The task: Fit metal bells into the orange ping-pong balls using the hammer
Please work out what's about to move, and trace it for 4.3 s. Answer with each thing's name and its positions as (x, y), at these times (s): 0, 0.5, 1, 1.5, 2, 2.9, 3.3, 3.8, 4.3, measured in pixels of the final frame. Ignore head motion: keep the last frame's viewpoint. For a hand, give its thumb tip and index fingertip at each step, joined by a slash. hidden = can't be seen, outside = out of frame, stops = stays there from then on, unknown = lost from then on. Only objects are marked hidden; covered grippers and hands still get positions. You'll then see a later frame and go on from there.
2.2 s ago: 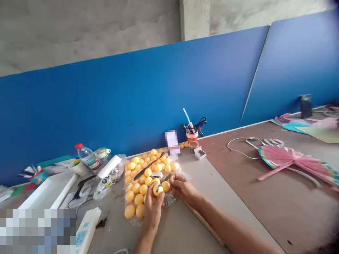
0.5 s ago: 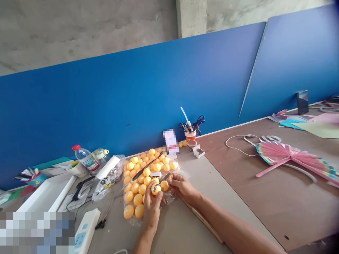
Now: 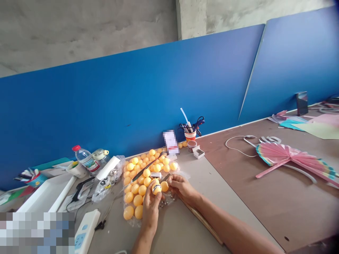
right hand: (167, 182)/(170, 184) (167, 182)/(170, 184) (168, 183)/(170, 185) (167, 183)/(170, 185) (164, 190)/(167, 190) (164, 189)/(166, 190) (164, 191)/(166, 191) (162, 194)/(165, 192) (162, 195)/(164, 192)

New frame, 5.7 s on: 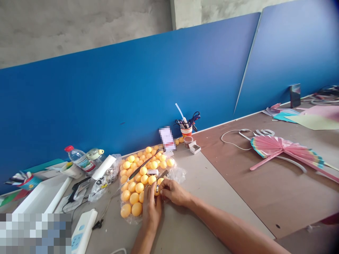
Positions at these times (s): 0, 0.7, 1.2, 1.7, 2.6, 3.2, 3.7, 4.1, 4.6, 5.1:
right hand: (162, 194)/(161, 193) (162, 195)/(161, 193) (162, 195)/(161, 194) (162, 194)/(162, 193) (162, 195)/(163, 194) (162, 196)/(164, 194) (162, 196)/(164, 194) (161, 193)/(164, 190) (168, 180)/(168, 179) (171, 186)/(169, 180)

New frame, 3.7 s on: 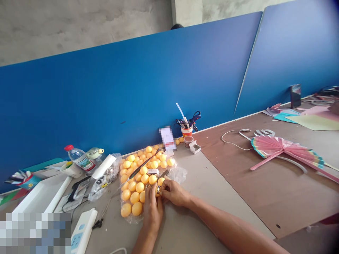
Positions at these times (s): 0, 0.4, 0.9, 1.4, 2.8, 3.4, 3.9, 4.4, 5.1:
orange ping-pong ball with a hole: (158, 190) (158, 190) (155, 187) (153, 186) stops
wooden-handled hammer: hidden hidden (191, 205) hidden (188, 209) (188, 207) (186, 210) (188, 206) (190, 198)
small metal bell: (159, 189) (159, 189) (156, 185) stops
left hand: (158, 193)/(157, 183) (159, 192)/(157, 182) (157, 188)/(154, 179) (153, 188)/(151, 178) (158, 186)/(153, 181) (159, 187)/(156, 181) (158, 186)/(155, 181) stops
right hand: (162, 196)/(165, 193) (162, 192)/(164, 189) (169, 180)/(168, 179) (172, 186)/(170, 179) (164, 190)/(162, 185) (163, 193)/(163, 189) (163, 196)/(164, 195) (164, 187)/(167, 186) (172, 178)/(174, 180)

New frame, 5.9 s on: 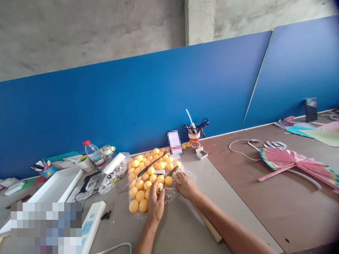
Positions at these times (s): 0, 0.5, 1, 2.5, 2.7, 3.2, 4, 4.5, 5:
left hand: (163, 187)/(161, 180) (156, 182)/(158, 181) (153, 182)/(161, 188) (152, 183)/(159, 188) (153, 183)/(158, 188) (162, 185)/(159, 180) (163, 186)/(159, 179) (165, 187)/(161, 180) (164, 185)/(160, 178)
right hand: (178, 184)/(175, 176) (174, 185)/(170, 182) (170, 201)/(167, 202) (171, 198)/(169, 202) (171, 195)/(169, 199) (172, 185)/(171, 187) (173, 185)/(169, 184) stops

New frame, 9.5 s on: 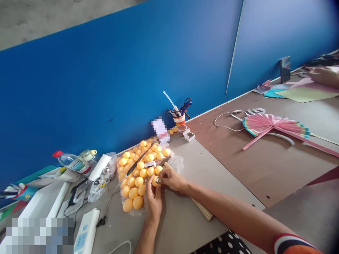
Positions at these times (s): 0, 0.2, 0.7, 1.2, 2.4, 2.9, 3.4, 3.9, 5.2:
orange ping-pong ball with a hole: (155, 181) (155, 180) (151, 180) (148, 179) (152, 180) stops
small metal bell: (157, 179) (157, 179) (151, 178) (149, 178) (152, 178) hidden hidden hidden hidden
left hand: (158, 183)/(154, 175) (158, 182)/(154, 175) (151, 179)/(148, 173) (149, 179)/(145, 174) (155, 179)/(150, 174) (153, 179)/(148, 175) (153, 178)/(149, 176) stops
right hand: (157, 182)/(162, 181) (157, 181)/(161, 179) (162, 168)/(164, 168) (169, 171)/(169, 168) (162, 175)/(162, 169) (161, 182)/(156, 175) (162, 182)/(157, 178) (163, 183)/(157, 177) (160, 185)/(157, 180)

